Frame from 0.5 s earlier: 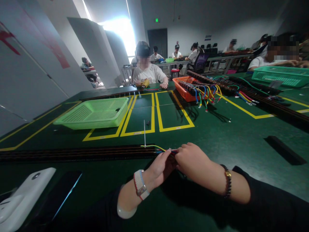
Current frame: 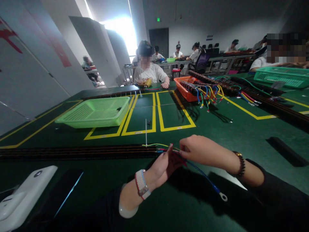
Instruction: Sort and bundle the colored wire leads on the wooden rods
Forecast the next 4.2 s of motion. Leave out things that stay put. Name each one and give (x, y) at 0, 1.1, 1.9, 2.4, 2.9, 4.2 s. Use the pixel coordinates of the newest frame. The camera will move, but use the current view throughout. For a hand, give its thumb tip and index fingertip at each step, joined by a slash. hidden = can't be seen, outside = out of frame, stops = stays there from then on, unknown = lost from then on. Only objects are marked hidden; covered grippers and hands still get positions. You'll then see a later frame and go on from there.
left hand: (174, 146)/(179, 153) (174, 147)/(179, 153) (173, 147)/(179, 155) (173, 148)/(177, 153) (172, 145)/(180, 153) (175, 148)/(181, 167)
right hand: (183, 150)/(185, 152) (179, 158)/(184, 154) (182, 147)/(186, 149) (176, 145)/(186, 144) (187, 159)/(178, 152) (171, 150)/(173, 152)

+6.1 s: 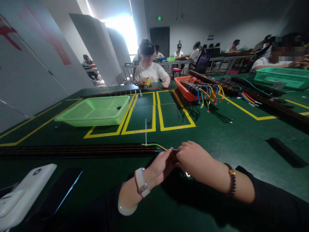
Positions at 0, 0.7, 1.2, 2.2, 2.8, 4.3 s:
left hand: (173, 149)/(177, 152) (173, 147)/(178, 152) (172, 147)/(178, 153) (173, 146)/(180, 150) (171, 148)/(175, 155) (175, 149)/(186, 171)
right hand: (179, 161)/(180, 161) (183, 148)/(185, 151) (180, 141)/(184, 141) (180, 147)/(185, 150) (175, 142)/(185, 145) (183, 140)/(178, 137)

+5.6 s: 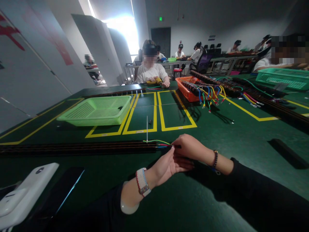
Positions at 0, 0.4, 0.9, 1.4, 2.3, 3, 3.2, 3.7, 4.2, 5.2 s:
bunch of colored wire leads: (167, 146) (161, 146) (165, 148) (166, 148) (168, 149) (176, 153) (176, 153) (170, 148) (174, 148) (173, 146)
left hand: (175, 147)/(188, 156) (171, 147)/(175, 150) (174, 148)/(176, 149) (176, 148)/(176, 151) (175, 146)/(179, 151) (175, 147)/(180, 155) (175, 147)/(181, 155) (175, 147)/(181, 151) (175, 147)/(179, 153) (175, 147)/(179, 154)
right hand: (175, 148)/(176, 151) (176, 152)/(174, 152) (178, 156)/(174, 152) (179, 157)/(177, 153) (182, 153)/(182, 152) (180, 140)/(182, 140) (180, 141)/(182, 140) (180, 161)/(180, 155) (187, 148)/(185, 146) (176, 167)/(175, 151)

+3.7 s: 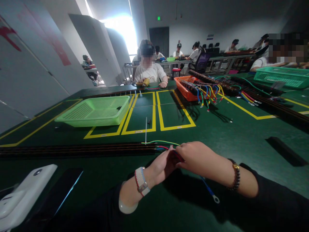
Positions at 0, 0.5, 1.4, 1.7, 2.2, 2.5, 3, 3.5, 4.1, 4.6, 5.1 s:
bunch of colored wire leads: (169, 148) (173, 148) (171, 146) (175, 147) (175, 148) (175, 148) (174, 147) (172, 148) (168, 148) (167, 149) (165, 147)
left hand: (174, 147)/(179, 152) (173, 147)/(178, 153) (174, 148)/(177, 154) (174, 146)/(178, 156) (177, 151)/(183, 161) (179, 153)/(187, 160) (178, 154)/(182, 167) (178, 152)/(182, 167) (178, 153)/(181, 168) (177, 154)/(181, 169) (174, 148)/(186, 157)
right hand: (179, 161)/(179, 155) (186, 148)/(183, 146) (174, 167)/(174, 151) (188, 168)/(172, 149) (190, 155)/(182, 157) (189, 157)/(185, 160) (187, 157)/(180, 157) (175, 130)/(178, 137) (169, 143)/(167, 143) (169, 152)/(172, 152) (172, 149)/(173, 150)

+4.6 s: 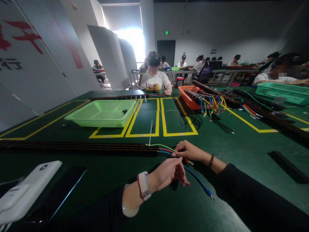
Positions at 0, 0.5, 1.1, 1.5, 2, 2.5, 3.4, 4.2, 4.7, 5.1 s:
bunch of colored wire leads: (172, 153) (170, 150) (168, 151) (168, 153) (178, 155) (177, 157) (174, 153) (172, 151) (175, 153) (176, 153)
left hand: (181, 158)/(184, 173) (178, 152)/(189, 162) (176, 150)/(178, 153) (177, 152)/(179, 154) (178, 152)/(182, 157) (177, 152)/(181, 158) (172, 149)/(177, 159) (173, 151)/(178, 154) (174, 150)/(181, 156) (173, 149)/(179, 158)
right hand: (173, 156)/(175, 157) (176, 153)/(177, 155) (176, 159)/(174, 156) (179, 165)/(174, 155) (185, 169)/(187, 168) (181, 170)/(182, 169) (182, 145)/(187, 144) (176, 154)/(183, 154) (181, 168)/(181, 163) (182, 158)/(187, 162)

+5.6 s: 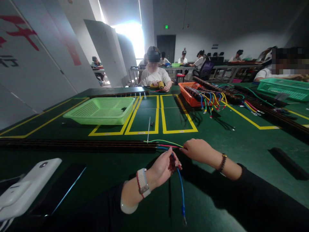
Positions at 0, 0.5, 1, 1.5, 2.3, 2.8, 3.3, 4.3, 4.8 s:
left hand: (171, 147)/(176, 157) (172, 149)/(177, 153) (173, 147)/(179, 155) (178, 153)/(186, 159) (180, 153)/(178, 163) (179, 152)/(179, 162) unknown
right hand: (181, 148)/(187, 151) (175, 148)/(181, 146) (186, 162)/(176, 153) (188, 156)/(181, 159) (185, 161)/(183, 165) (185, 162)/(184, 166) (184, 157)/(183, 160) (173, 146)/(172, 146) (172, 149)/(173, 149)

